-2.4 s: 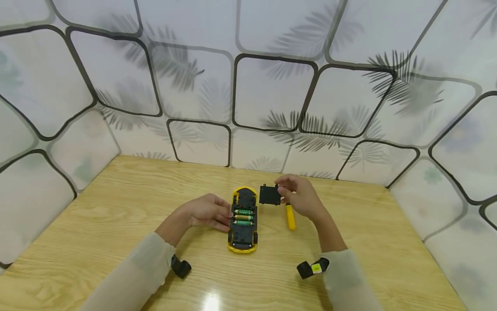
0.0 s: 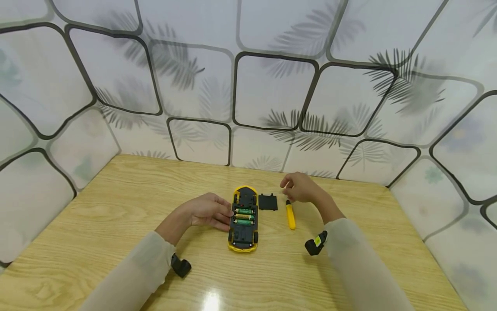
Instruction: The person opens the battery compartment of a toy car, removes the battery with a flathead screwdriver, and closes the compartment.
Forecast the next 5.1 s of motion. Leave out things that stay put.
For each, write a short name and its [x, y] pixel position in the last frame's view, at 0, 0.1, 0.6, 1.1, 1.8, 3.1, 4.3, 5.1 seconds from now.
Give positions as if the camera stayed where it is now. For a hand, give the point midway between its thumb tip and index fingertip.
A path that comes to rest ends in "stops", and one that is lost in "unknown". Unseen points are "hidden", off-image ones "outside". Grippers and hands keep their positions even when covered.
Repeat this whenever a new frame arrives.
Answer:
yellow-handled screwdriver: [290, 213] [290, 213] [290, 213] [289, 213] [291, 211] [294, 199] [281, 198] [267, 204]
right hand: [282, 189] [284, 190] [288, 196] [287, 203] [287, 204] [293, 199] [277, 200] [272, 206]

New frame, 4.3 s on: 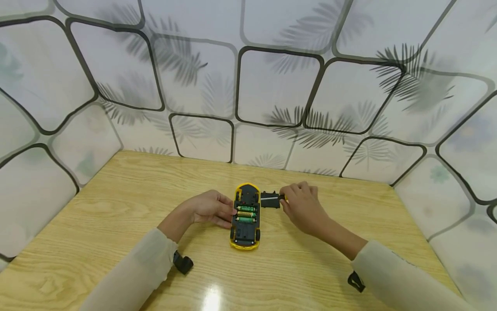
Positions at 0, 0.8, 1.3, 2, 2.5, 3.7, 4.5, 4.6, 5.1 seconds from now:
yellow-handled screwdriver: [287, 198] [274, 203] [271, 203] [270, 202] [267, 202] [267, 203] [273, 204] stops
right hand: [280, 199] [274, 204] [273, 204] [272, 202] [271, 201] [270, 199] [272, 204] stops

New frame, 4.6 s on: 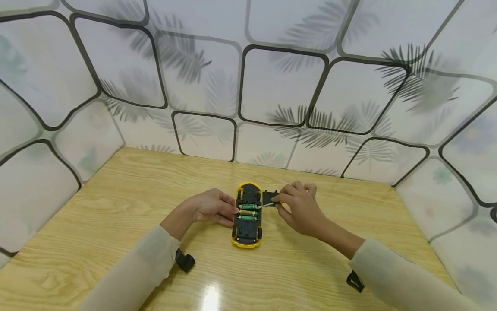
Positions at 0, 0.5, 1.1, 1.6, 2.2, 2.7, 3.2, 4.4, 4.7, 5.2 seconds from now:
yellow-handled screwdriver: [275, 203] [275, 203] [273, 207] [275, 198] [270, 206] [277, 208] [282, 208] [274, 213] [270, 212] [274, 202]

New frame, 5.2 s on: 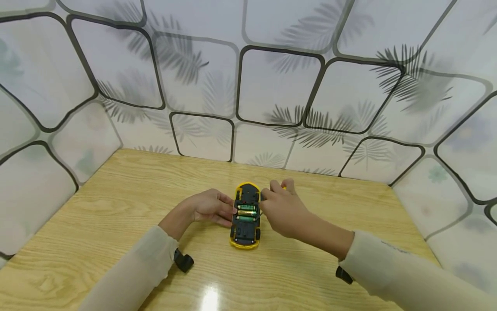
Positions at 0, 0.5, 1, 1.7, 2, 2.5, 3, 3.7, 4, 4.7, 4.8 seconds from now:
yellow-handled screwdriver: [272, 201] [268, 211] [275, 209] [279, 208] [274, 212] [277, 213] [289, 209] [304, 198] [306, 198] [310, 204] [309, 204]
right hand: [268, 209] [269, 210] [269, 213] [271, 214] [267, 218] [271, 217] [278, 214] [288, 199] [290, 197] [296, 193] [297, 193]

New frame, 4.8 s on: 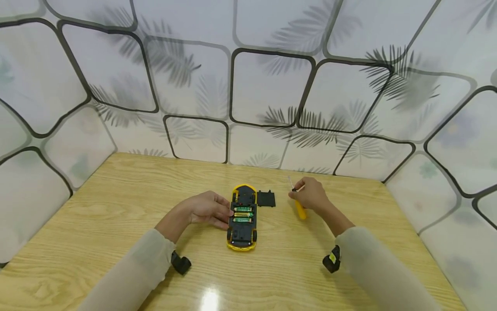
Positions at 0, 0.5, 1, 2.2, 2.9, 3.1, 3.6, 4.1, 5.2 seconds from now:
right hand: [292, 192] [293, 197] [292, 197] [294, 193] [286, 190] [281, 190] [261, 198] [252, 205] [249, 205]

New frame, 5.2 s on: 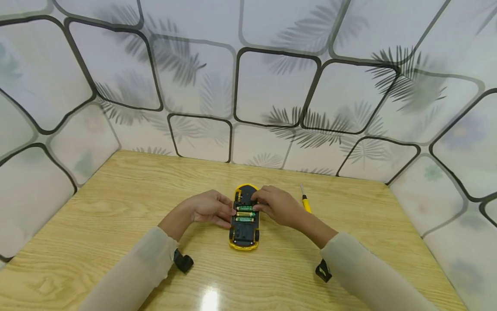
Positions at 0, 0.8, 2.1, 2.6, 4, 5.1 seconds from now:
green battery: [245, 208] [245, 208] [245, 207] [254, 201] [269, 207] hidden
right hand: [252, 205] [250, 208] [246, 207] [256, 202] [271, 209] [265, 206]

